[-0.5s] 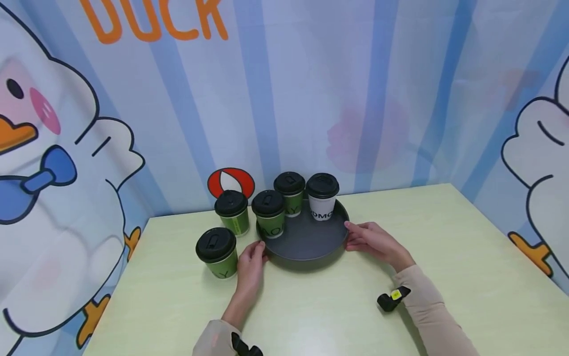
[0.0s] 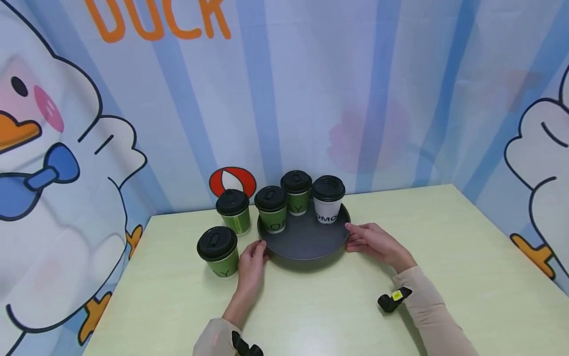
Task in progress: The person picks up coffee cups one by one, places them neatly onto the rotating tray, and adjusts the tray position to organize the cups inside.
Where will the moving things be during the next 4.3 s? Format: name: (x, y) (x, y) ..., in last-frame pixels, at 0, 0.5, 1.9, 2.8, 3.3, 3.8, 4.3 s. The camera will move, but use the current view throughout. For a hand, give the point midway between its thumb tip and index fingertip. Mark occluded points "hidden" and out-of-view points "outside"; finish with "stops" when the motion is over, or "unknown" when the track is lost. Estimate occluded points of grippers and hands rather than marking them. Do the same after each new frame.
green coffee cup with black lid: (220, 252) (220, 252) (227, 246) (266, 224) (279, 226) (283, 231) (282, 232)
left hand: (263, 235) (266, 233) (232, 224) (268, 203) (282, 204) (286, 210) (280, 206)

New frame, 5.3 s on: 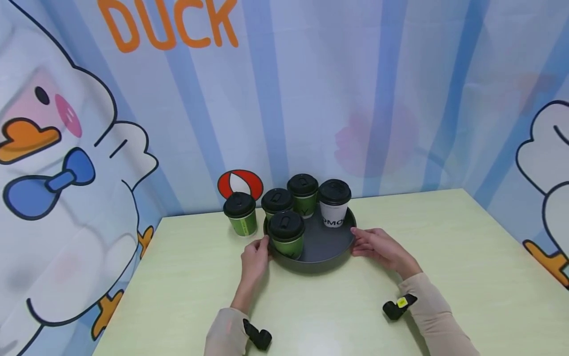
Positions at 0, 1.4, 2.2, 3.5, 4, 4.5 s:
white coffee cup with black lid: (334, 204) (342, 215) stops
green coffee cup with black lid: (303, 196) (318, 196) stops
green coffee cup with black lid: (277, 206) (289, 198) stops
green coffee cup with black lid: (288, 236) (278, 225) stops
green coffee cup with black lid: (242, 214) (242, 214) (242, 214) (239, 215) (222, 206) (263, 205)
left hand: (268, 234) (268, 235) (256, 232) (243, 201) (225, 193) (266, 187)

